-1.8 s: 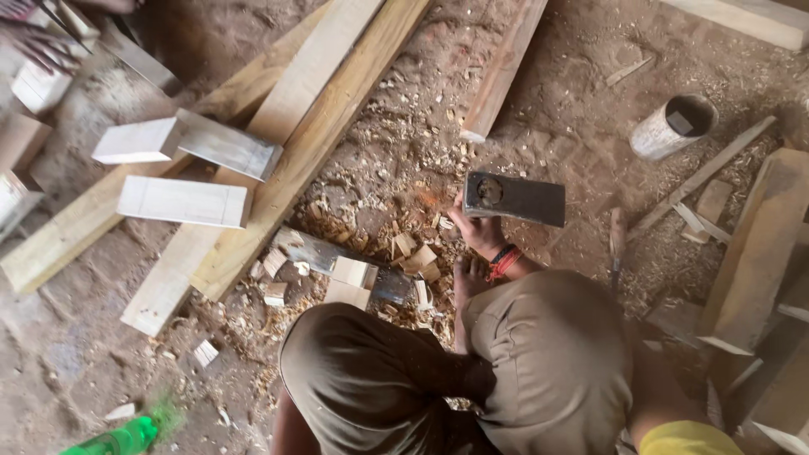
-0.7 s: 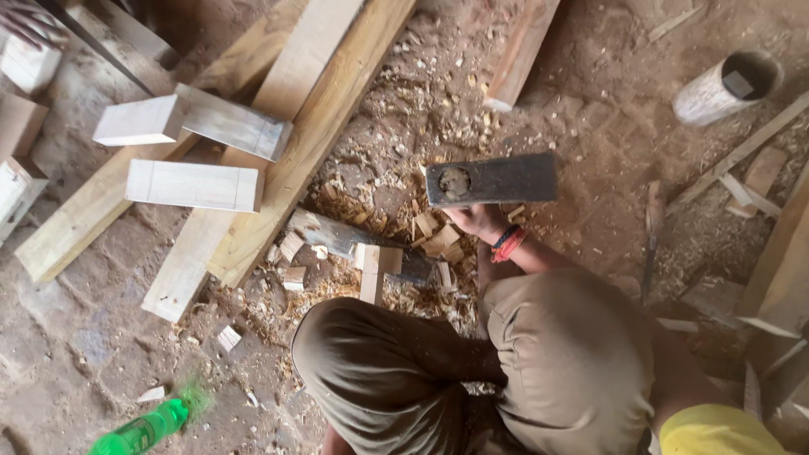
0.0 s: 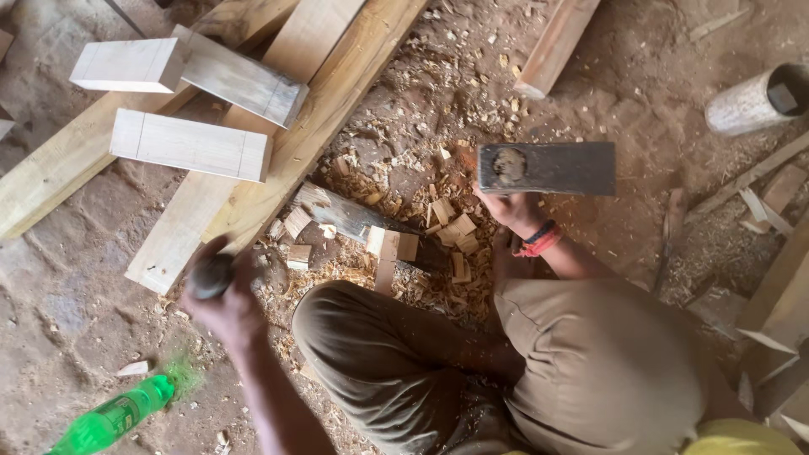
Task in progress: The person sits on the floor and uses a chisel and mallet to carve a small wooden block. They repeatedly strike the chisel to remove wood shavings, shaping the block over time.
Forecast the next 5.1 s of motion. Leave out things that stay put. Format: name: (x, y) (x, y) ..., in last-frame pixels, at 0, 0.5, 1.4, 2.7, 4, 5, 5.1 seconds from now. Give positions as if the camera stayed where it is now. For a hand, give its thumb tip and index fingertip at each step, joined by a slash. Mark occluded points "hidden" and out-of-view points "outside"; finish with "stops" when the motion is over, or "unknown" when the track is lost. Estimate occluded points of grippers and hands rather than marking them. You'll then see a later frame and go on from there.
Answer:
iron adze hammer with wooden handle: (540, 169) (584, 180) (480, 178) (420, 207) (556, 185) (555, 200) (558, 202)
chisel with metal-capped handle: (212, 274) (332, 227) (373, 224) (377, 239) (288, 225) (380, 226) (374, 231)
left hand: (242, 257)/(235, 247) (353, 214)/(351, 218) (395, 226)/(388, 229) (406, 238)/(409, 222) (315, 203)/(317, 211) (398, 221)/(397, 226) (398, 224)/(393, 232)
right hand: (479, 184)/(484, 171) (503, 181)/(510, 193) (427, 218)/(419, 195) (420, 240)/(408, 212) (488, 178)/(489, 189) (483, 195)/(488, 197) (484, 198)/(489, 201)

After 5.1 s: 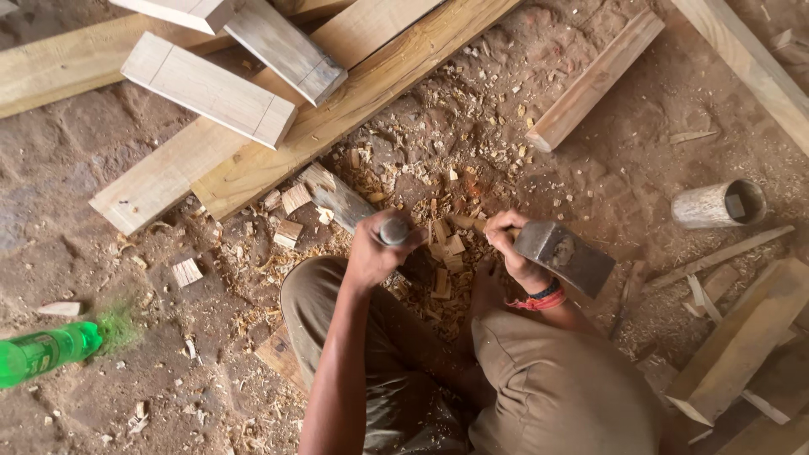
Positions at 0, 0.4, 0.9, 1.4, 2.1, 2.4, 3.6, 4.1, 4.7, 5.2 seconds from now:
iron adze hammer with wooden handle: (561, 255) (619, 245) (492, 215) (459, 221) (541, 243) (507, 209) (529, 205) (490, 208) (513, 200) (542, 188)
chisel with metal-capped handle: (392, 233) (404, 223) (404, 228) (388, 232) (409, 230) (398, 234) (426, 236) (412, 236) (418, 231) (424, 225)
left hand: (418, 232)/(407, 239) (419, 229)/(419, 229) (430, 236)/(425, 230) (422, 231)/(408, 215) (431, 214)/(424, 212) (434, 220)/(419, 210) (453, 235)/(434, 217) (439, 218)/(428, 214) (453, 220)/(435, 213) (450, 216)/(435, 210)
right hand: (495, 233)/(500, 237) (511, 222)/(517, 230) (469, 239)/(468, 218) (452, 242)/(444, 222) (566, 227)/(570, 227) (491, 252)/(484, 230) (496, 243)/(501, 244) (483, 245)/(484, 221) (480, 222)/(483, 225) (491, 225)/(491, 211)

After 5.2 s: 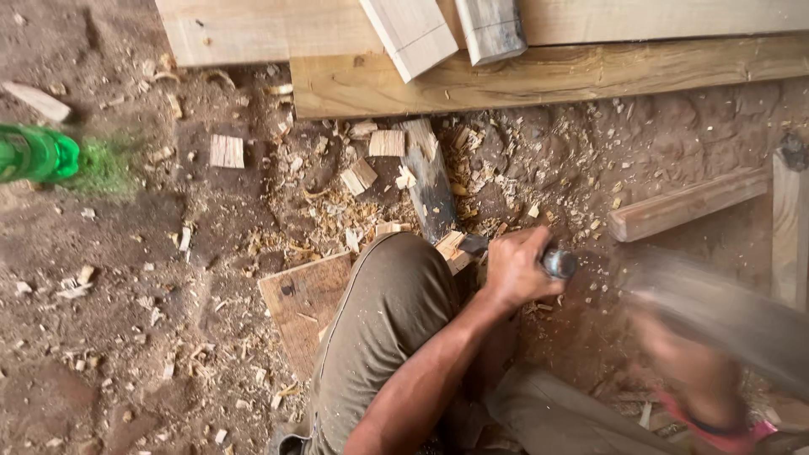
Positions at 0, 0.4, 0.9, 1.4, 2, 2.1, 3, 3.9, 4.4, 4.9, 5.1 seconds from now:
iron adze hammer with wooden handle: (714, 310) (765, 340) (720, 298) (627, 268) (730, 346) (761, 343) (707, 340) (760, 351) (690, 308) (680, 323) (655, 309)
chisel with metal-capped handle: (521, 255) (513, 258) (513, 256) (512, 252) (569, 282) (632, 287) (513, 271) (511, 259) (511, 249) (513, 263) (506, 264)
left hand: (553, 263)/(543, 249) (541, 256)/(535, 246) (545, 263)/(539, 246) (539, 256)/(533, 238) (618, 312)/(607, 274) (666, 327)/(650, 292) (544, 274)/(534, 270) (537, 256)/(528, 249) (551, 253)/(543, 238) (545, 266)/(534, 250) (545, 264)/(532, 248)
right hand: (624, 307)/(631, 294) (666, 306)/(668, 311) (613, 294)/(620, 295) (579, 285)/(586, 275) (645, 298)/(646, 296) (656, 297)/(646, 293) (611, 319)/(615, 302) (631, 316)/(633, 309) (596, 306)/(600, 307) (597, 313)/(596, 300) (590, 310)/(599, 292)

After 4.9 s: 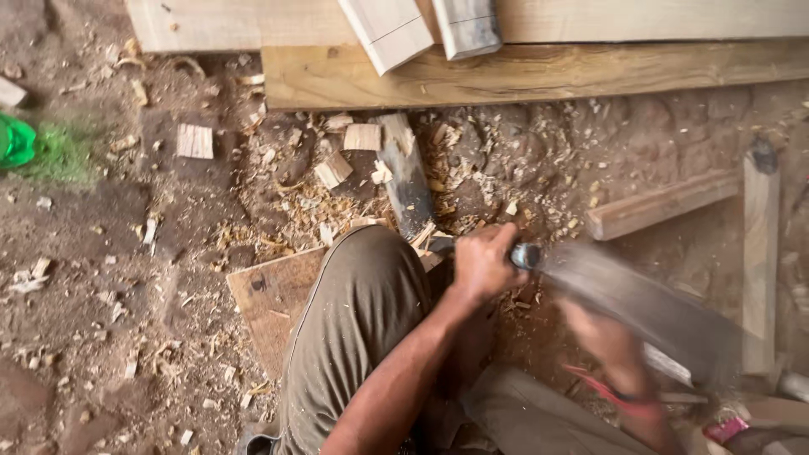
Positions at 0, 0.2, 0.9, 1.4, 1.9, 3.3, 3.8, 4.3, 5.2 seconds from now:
iron adze hammer with wooden handle: (645, 310) (622, 297) (686, 319) (591, 291) (589, 294) (713, 339) (655, 303) (673, 298) (587, 288)
chisel with metal-capped handle: (489, 252) (482, 252) (503, 264) (483, 263) (482, 268) (513, 273) (505, 274) (505, 262) (483, 262)
left hand: (520, 256)/(510, 239) (520, 254)/(508, 237) (532, 262)/(523, 254) (520, 265)/(513, 248) (534, 273)/(513, 250) (550, 281)/(540, 264) (543, 266)/(531, 260) (544, 275)/(536, 242) (537, 264)/(520, 249)
right hand: (568, 300)/(567, 288) (562, 298)/(571, 280) (586, 308)/(592, 305) (550, 302)/(560, 277) (545, 300)/(560, 273) (601, 320)/(615, 304) (580, 313)/(595, 284) (584, 308)/(589, 282) (546, 304)/(560, 277)

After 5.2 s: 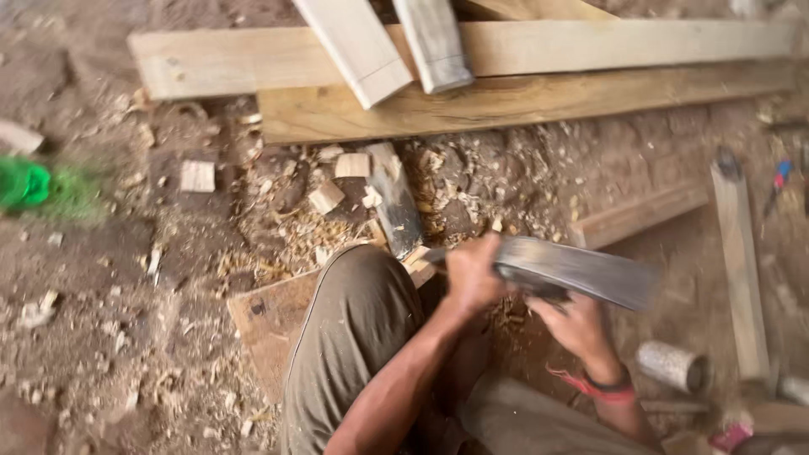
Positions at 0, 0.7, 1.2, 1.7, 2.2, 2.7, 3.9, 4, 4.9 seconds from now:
iron adze hammer with wooden handle: (569, 273) (604, 271) (548, 262) (566, 276) (528, 256) (614, 326) (563, 331) (578, 332) (759, 411)
chisel with metal-capped handle: (470, 262) (473, 252) (460, 248) (467, 262) (454, 248) (482, 210) (487, 247) (491, 258) (469, 270)
left hand: (521, 257)/(503, 245) (512, 242)/(500, 237) (506, 242)/(490, 232) (511, 261)/(492, 242) (499, 246)/(481, 232) (519, 226)/(504, 189) (516, 264)/(502, 264) (517, 269)/(504, 270) (489, 282)/(478, 278)
right hand: (533, 293)/(542, 266) (545, 282)/(547, 263) (530, 288)/(539, 258) (538, 284)/(540, 262) (519, 281)/(523, 259) (555, 279)/(555, 290) (539, 287)/(540, 293) (549, 291)/(550, 297) (646, 351)/(682, 327)

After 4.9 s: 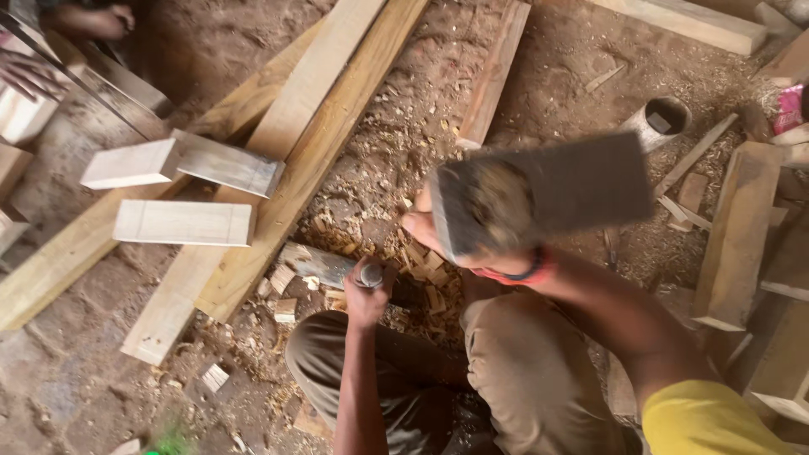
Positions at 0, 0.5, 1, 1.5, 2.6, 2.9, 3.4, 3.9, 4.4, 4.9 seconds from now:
iron adze hammer with wooden handle: (531, 196) (434, 194) (405, 242) (515, 227) (501, 245) (460, 242) (452, 205) (495, 112) (389, 195) (374, 229)
chisel with metal-capped handle: (370, 276) (367, 283) (374, 280) (340, 257) (343, 274) (346, 266) (350, 266) (354, 261) (351, 269) (349, 275)
left hand: (388, 268)/(386, 271) (386, 273)/(382, 275) (379, 263)/(379, 266) (335, 240)/(340, 249) (341, 257)/(348, 261) (362, 255)/(364, 258) (370, 254)/(366, 258) (375, 257)/(369, 263) (371, 256)/(367, 258) (368, 255)/(366, 250)
right hand: (422, 248)/(412, 217) (417, 256)/(410, 235) (429, 275)/(427, 263) (456, 230)/(463, 223) (448, 241)/(456, 239) (444, 253)/(451, 249) (409, 240)/(407, 219) (425, 199)/(442, 209) (398, 244)/(417, 243) (402, 256)/(403, 251)

